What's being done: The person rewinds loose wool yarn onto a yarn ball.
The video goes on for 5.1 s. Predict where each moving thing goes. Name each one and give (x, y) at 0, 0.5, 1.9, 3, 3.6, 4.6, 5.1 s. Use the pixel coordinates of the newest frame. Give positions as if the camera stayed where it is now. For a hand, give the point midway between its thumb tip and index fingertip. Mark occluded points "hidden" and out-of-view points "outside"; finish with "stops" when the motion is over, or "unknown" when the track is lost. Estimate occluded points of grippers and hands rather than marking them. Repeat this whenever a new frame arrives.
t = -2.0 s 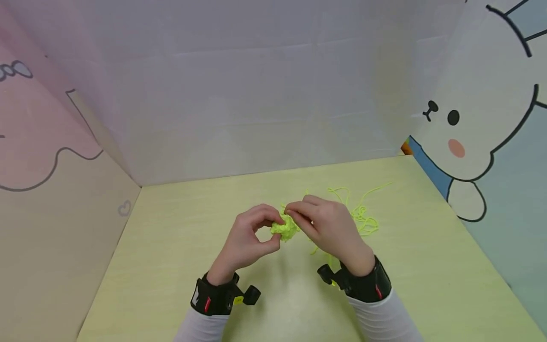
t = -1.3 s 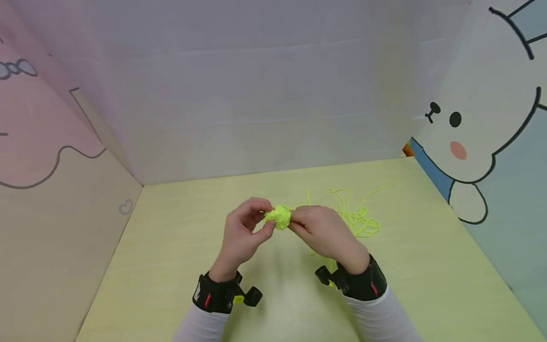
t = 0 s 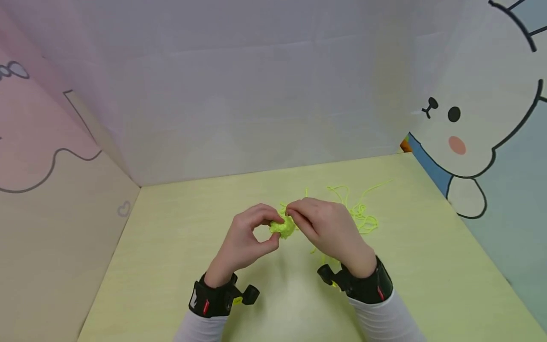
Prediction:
neon yellow yarn ball: (284, 227) (281, 230) (273, 223) (280, 252) (288, 255) (261, 199) (270, 213)
left hand: (280, 230) (275, 235) (271, 223) (274, 250) (281, 252) (256, 201) (268, 214)
right hand: (288, 214) (284, 221) (295, 217) (289, 212) (301, 205) (275, 237) (287, 219)

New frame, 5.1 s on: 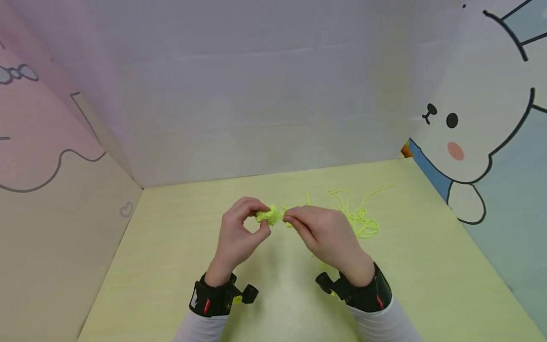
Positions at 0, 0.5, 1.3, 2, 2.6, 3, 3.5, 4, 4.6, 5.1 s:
neon yellow yarn ball: (269, 216) (281, 232) (265, 213) (267, 213) (282, 229) (284, 235) (262, 207) (264, 210) (290, 236) (277, 220)
left hand: (267, 217) (276, 234) (256, 212) (260, 212) (276, 227) (275, 230) (253, 206) (259, 209) (284, 231) (265, 215)
right hand: (285, 221) (288, 214) (274, 232) (276, 233) (284, 218) (282, 218) (272, 239) (279, 235) (293, 215) (285, 235)

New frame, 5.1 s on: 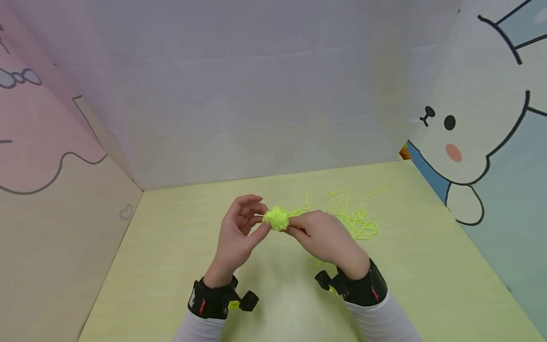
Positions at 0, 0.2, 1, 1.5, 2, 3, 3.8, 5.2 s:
neon yellow yarn ball: (278, 219) (268, 207) (275, 221) (286, 230) (273, 218) (279, 224) (270, 219) (273, 216)
left hand: (266, 213) (256, 205) (269, 217) (278, 227) (261, 211) (270, 218) (261, 212) (270, 216)
right hand: (285, 234) (274, 242) (282, 224) (289, 216) (283, 232) (289, 227) (277, 236) (274, 237)

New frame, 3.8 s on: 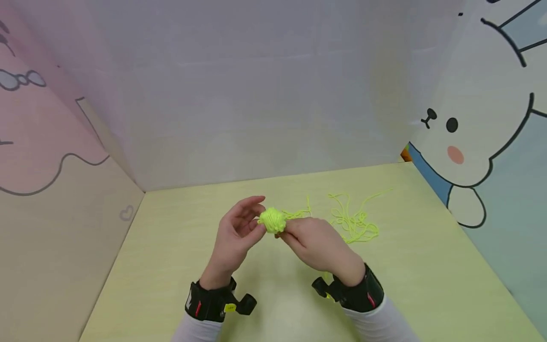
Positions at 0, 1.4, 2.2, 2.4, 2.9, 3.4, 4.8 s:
neon yellow yarn ball: (273, 220) (276, 216) (285, 225) (274, 218) (260, 206) (263, 207) (276, 219)
left hand: (264, 213) (273, 217) (281, 224) (272, 219) (257, 206) (261, 208) (271, 215)
right hand: (280, 237) (276, 238) (291, 215) (287, 219) (273, 246) (277, 241) (286, 221)

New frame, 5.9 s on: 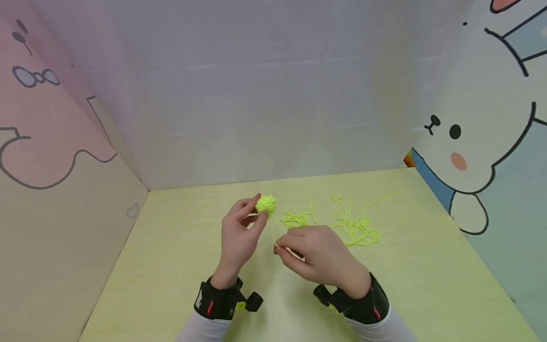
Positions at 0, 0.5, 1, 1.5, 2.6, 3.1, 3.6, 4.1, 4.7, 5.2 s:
neon yellow yarn ball: (266, 206) (295, 235) (289, 230) (262, 206) (284, 247) (269, 221) (267, 214) (277, 216) (293, 230) (277, 218)
loose neon yellow yarn: (355, 229) (367, 232) (365, 230) (351, 231) (357, 234) (350, 234) (352, 233) (352, 232) (360, 234) (353, 232)
left hand: (264, 204) (292, 236) (284, 227) (259, 203) (281, 233) (262, 209) (260, 204) (274, 214) (288, 227) (273, 215)
right hand: (278, 250) (300, 217) (293, 218) (273, 245) (285, 227) (275, 246) (275, 254) (278, 246) (292, 217) (284, 230)

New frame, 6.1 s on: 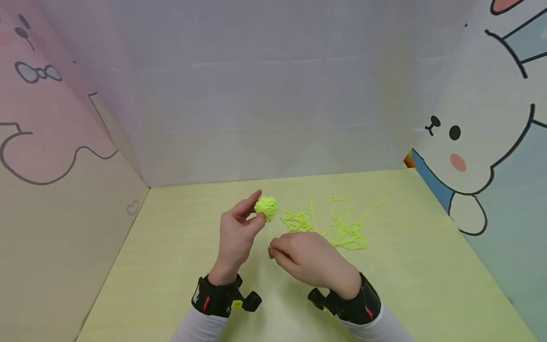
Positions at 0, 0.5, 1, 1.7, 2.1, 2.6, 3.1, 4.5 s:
neon yellow yarn ball: (266, 208) (282, 214) (297, 233) (271, 205) (270, 201) (281, 210) (292, 224) (261, 199)
loose neon yellow yarn: (346, 234) (350, 233) (352, 227) (348, 231) (349, 231) (358, 231) (360, 233) (345, 231)
left hand: (261, 204) (278, 212) (292, 228) (267, 202) (265, 200) (277, 208) (289, 221) (257, 197)
right hand: (272, 255) (284, 234) (296, 211) (283, 250) (283, 253) (291, 235) (295, 221) (279, 246)

